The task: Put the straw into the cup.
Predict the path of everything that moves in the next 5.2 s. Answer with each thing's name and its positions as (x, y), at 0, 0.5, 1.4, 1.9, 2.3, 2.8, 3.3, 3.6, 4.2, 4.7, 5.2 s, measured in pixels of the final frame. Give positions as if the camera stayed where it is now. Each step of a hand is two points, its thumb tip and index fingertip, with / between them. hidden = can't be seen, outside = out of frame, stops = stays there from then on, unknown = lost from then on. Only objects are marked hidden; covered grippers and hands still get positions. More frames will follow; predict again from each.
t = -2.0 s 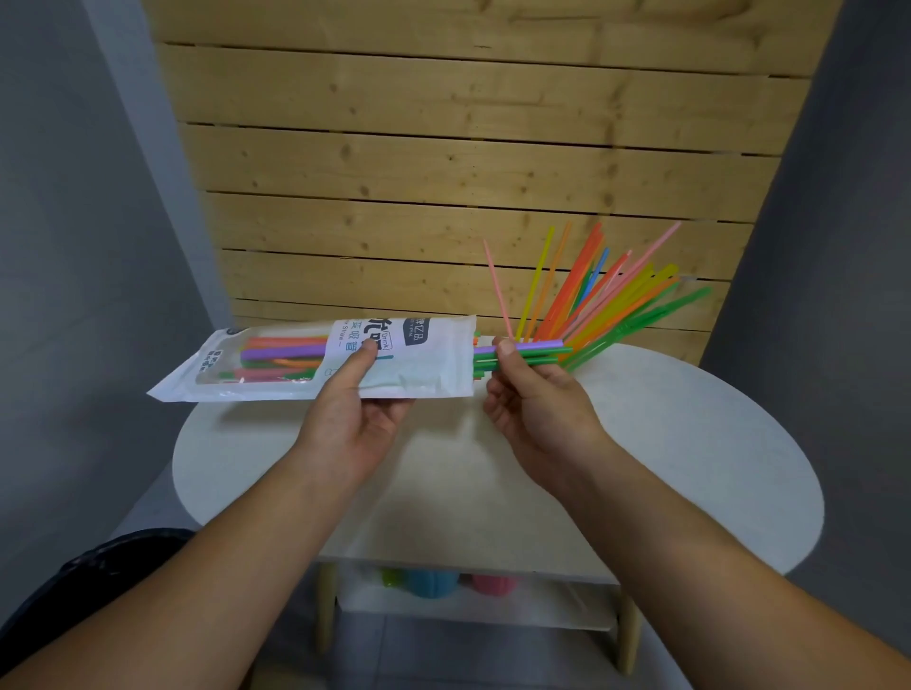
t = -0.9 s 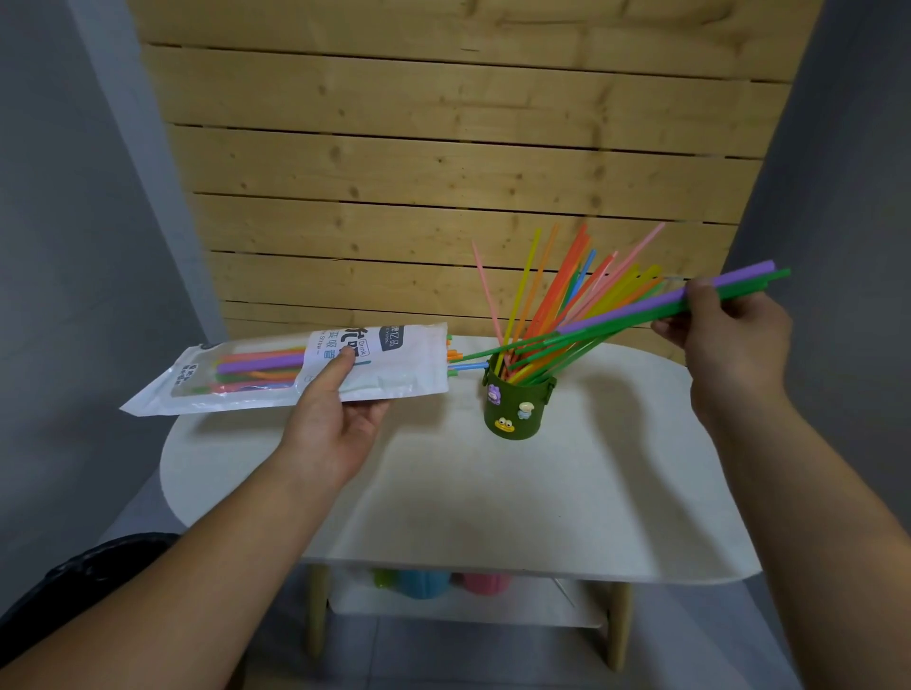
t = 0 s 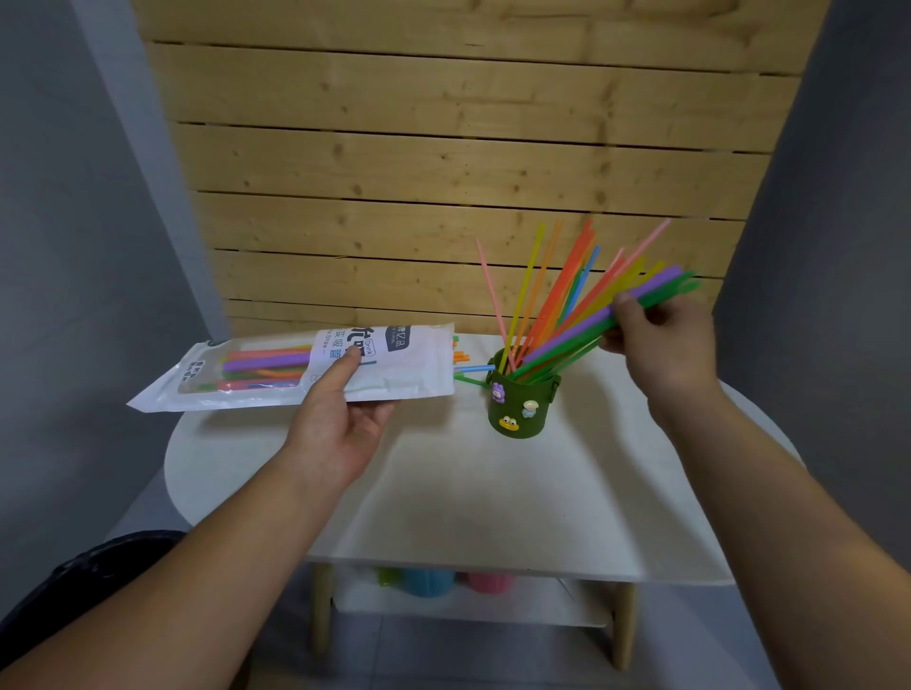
white plastic straw bag: (303, 368) (294, 365) (268, 364) (154, 359) (126, 371) (133, 363) (230, 343) (291, 344) (314, 352) stops
bunch of green and purple straws: (598, 323) (583, 318) (602, 353) stops
single green straw: (477, 381) (477, 381) (477, 381) (477, 381) (422, 364) (382, 358) (506, 341) (641, 337) (604, 350) (609, 349) hidden
left hand: (372, 348)/(371, 341) (364, 347)/(365, 339) (342, 343)/(342, 334) (228, 332)/(235, 324) (198, 348)/(204, 338) (204, 336)/(210, 328) (295, 322)/(301, 312) (358, 325)/(363, 316) (380, 337)/(382, 328) (390, 338)/(391, 328) (384, 340)/(390, 327)
right hand: (624, 293)/(612, 307) (579, 305)/(572, 326) (531, 417)/(546, 432) (406, 376)/(418, 371) (409, 363)/(424, 365) (382, 356)/(381, 361) (504, 339)/(513, 354) (628, 339)/(628, 342) (579, 354)/(575, 364) (518, 390)/(514, 401) (478, 378)/(477, 372)

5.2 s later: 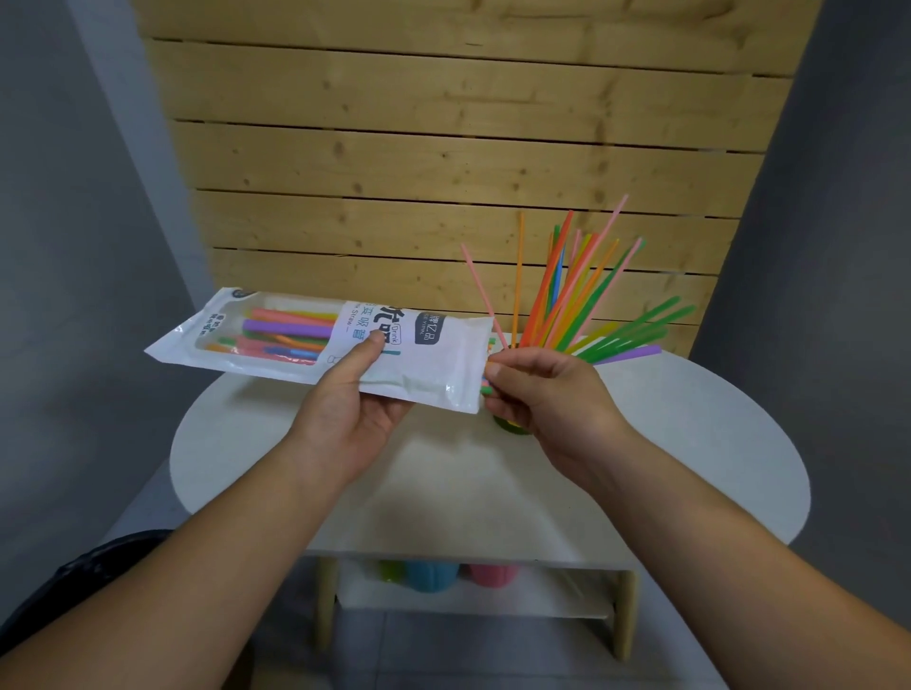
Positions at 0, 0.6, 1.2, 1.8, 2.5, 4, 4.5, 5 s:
white plastic straw bag: (329, 346) (303, 344) (309, 354) (279, 364) (277, 368) (274, 361) (278, 358) (282, 347)
bunch of orange, blue and pink straws: (487, 367) (478, 351) (502, 340) (588, 351) (676, 354) (589, 312) (603, 314) (618, 331)
left hand: (393, 335)/(398, 323) (370, 330)/(371, 320) (372, 338)/(375, 329) (348, 341)/(346, 333) (350, 345)/(346, 337) (344, 343)/(341, 332) (348, 340)/(347, 332) (353, 328)/(352, 317)
right hand: (486, 372)/(485, 366) (502, 357)/(494, 373) (526, 323)/(518, 334) (640, 330)/(625, 345) (730, 331)/(718, 357) (588, 295)/(587, 297) (590, 312)/(591, 318) (553, 350)/(541, 410)

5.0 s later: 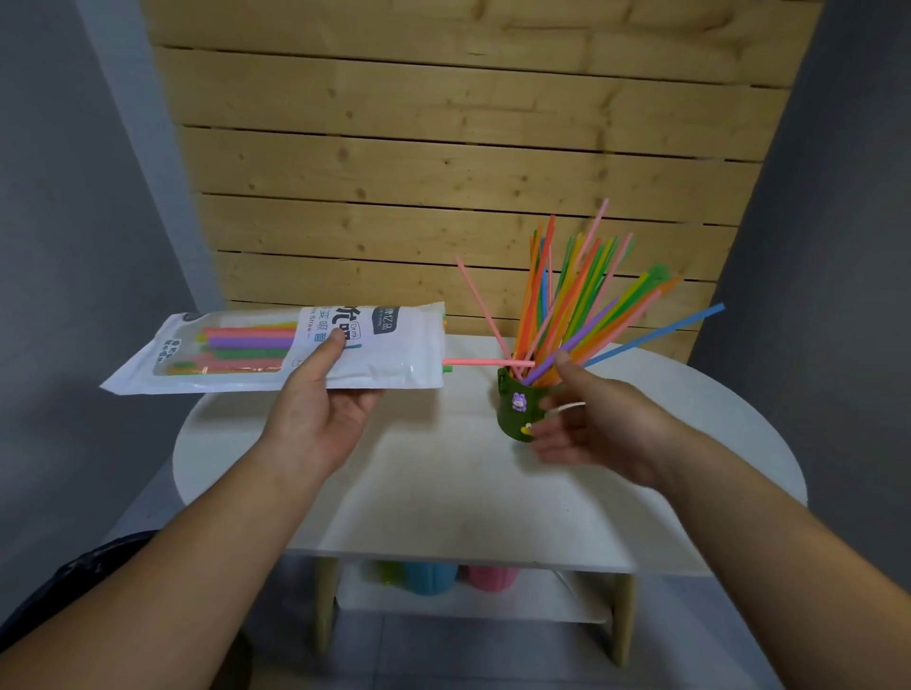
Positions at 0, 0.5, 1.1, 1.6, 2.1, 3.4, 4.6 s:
white plastic straw bag: (286, 349) (312, 328) (318, 309) (320, 342) (328, 357) (310, 357) (304, 365)
bunch of orange, green and pink straws: hidden hidden (497, 392) (493, 376) (493, 375) (492, 361) (548, 331)
left hand: (356, 331)/(355, 320) (387, 334)/(389, 312) (402, 340)/(401, 316) (389, 344)/(390, 326) (390, 345)/(392, 334) (378, 344)/(374, 332) (366, 342)/(363, 332)
right hand: (552, 354)/(541, 413) (520, 351)/(494, 377) (504, 366)/(490, 391) (502, 377)/(498, 378) (505, 371)/(502, 370) (527, 354)/(531, 348) (562, 308)/(537, 324)

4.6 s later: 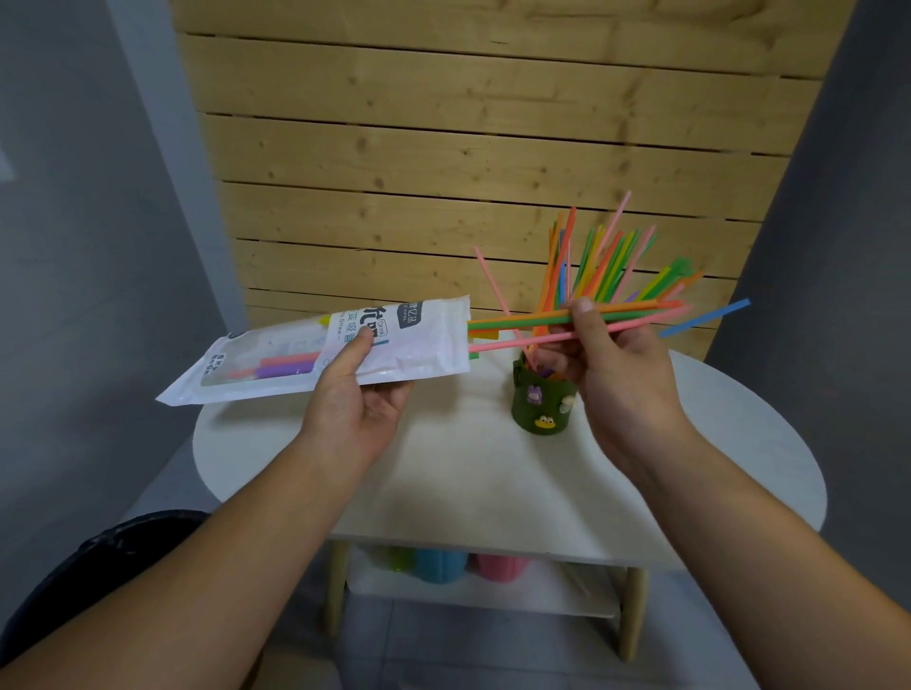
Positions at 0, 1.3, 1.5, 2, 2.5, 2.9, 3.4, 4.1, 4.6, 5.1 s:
white plastic straw bag: (323, 351) (313, 353) (310, 353) (320, 352) (326, 351) (332, 352) (338, 342) (348, 303) (344, 347) (341, 353)
bunch of orange, green and pink straws: (569, 322) (675, 319) (672, 319) (660, 320) (631, 316) (619, 328) (640, 326) stops
thick yellow and pink straws: (420, 324) (475, 328) (472, 329) (483, 333) (487, 337) (492, 340) (505, 350) (447, 355) (507, 379) (511, 369)
left hand: (385, 330)/(381, 320) (378, 330)/(375, 322) (378, 330)/(374, 323) (387, 332)/(384, 324) (391, 333)/(389, 326) (396, 334)/(393, 328) (404, 333)/(404, 321) (428, 332)/(424, 314) (411, 344)/(411, 330) (406, 347)/(405, 337)
right hand: (583, 300)/(557, 315) (707, 284)/(679, 306) (704, 285)/(681, 304) (678, 290)/(660, 297) (633, 290)/(627, 303) (604, 317)/(601, 325) (559, 343)/(535, 389) (526, 357)/(490, 376) (516, 369)/(510, 381) (548, 359)/(542, 368)

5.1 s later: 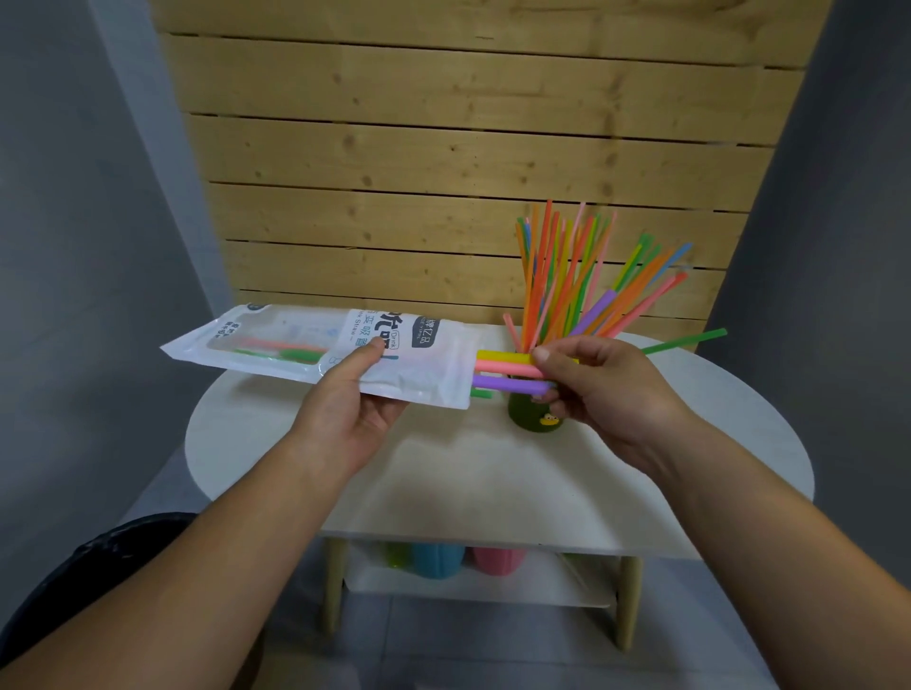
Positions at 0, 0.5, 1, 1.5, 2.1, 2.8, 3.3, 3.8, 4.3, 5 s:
white plastic straw bag: (330, 351) (343, 363) (329, 359) (336, 360) (332, 354) (336, 347) (327, 353) (327, 355) (329, 355) (312, 362)
thick yellow and pink straws: (498, 363) (528, 350) (660, 329) (590, 334) (593, 337) (593, 337) (593, 337) (593, 337) (593, 337) hidden
bunch of purple and green straws: (487, 386) (485, 397) (477, 386) (483, 393) (490, 390) (505, 390) (503, 374) (521, 370) (550, 360) (700, 311)
right hand: (536, 352)/(530, 361) (548, 341)/(541, 341) (699, 307)/(688, 319) (601, 315)/(599, 332) (563, 360)/(563, 405) (508, 401)/(513, 389) (546, 367)/(547, 359) (531, 349)/(513, 352) (563, 346)/(558, 342) (728, 293)/(722, 298)

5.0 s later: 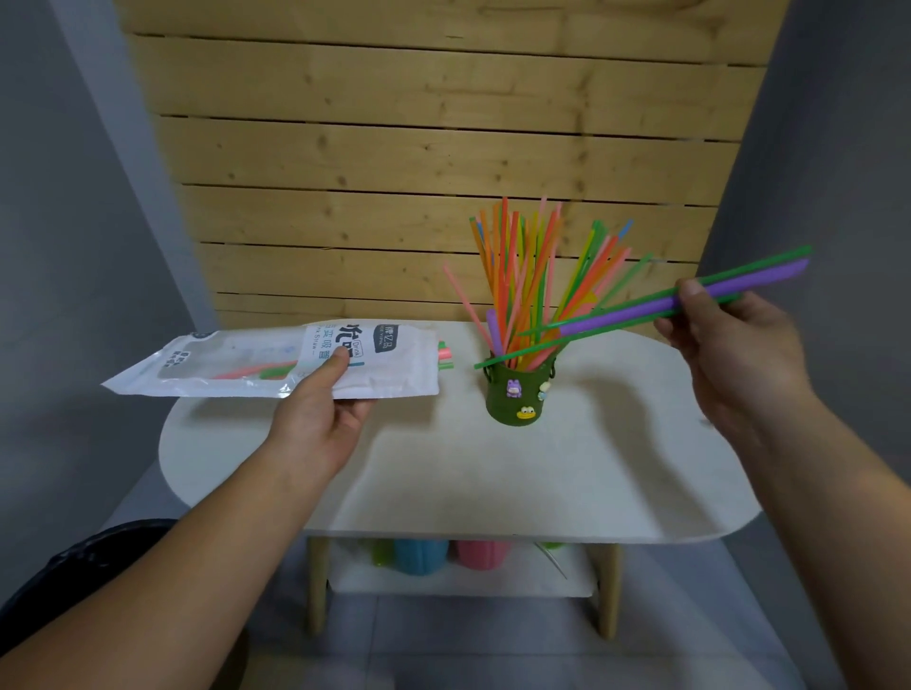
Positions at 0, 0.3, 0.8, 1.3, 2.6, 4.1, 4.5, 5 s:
white plastic straw bag: (285, 361) (289, 360) (303, 361) (300, 361) (310, 362) (313, 362) (327, 361) (330, 366)
bunch of purple and green straws: (662, 302) (687, 281) (639, 291) (589, 301) (570, 326) (579, 321) stops
bunch of pink and green straws: (441, 356) (445, 356) (457, 364) (453, 365) (461, 373) (468, 372) (490, 361) (498, 358)
left hand: (358, 349)/(353, 337) (362, 349)/(358, 338) (374, 353)/(371, 344) (370, 353)/(365, 343) (377, 355)/(374, 342) (372, 352)/(371, 340) (382, 354)/(380, 338) (383, 356)/(379, 343)
right hand: (687, 283)/(681, 288) (714, 252)/(707, 260) (649, 269)/(641, 271) (581, 283)/(582, 285) (537, 343)/(550, 336) (474, 362)/(467, 368) (476, 347)/(463, 342) (499, 342)/(485, 343)

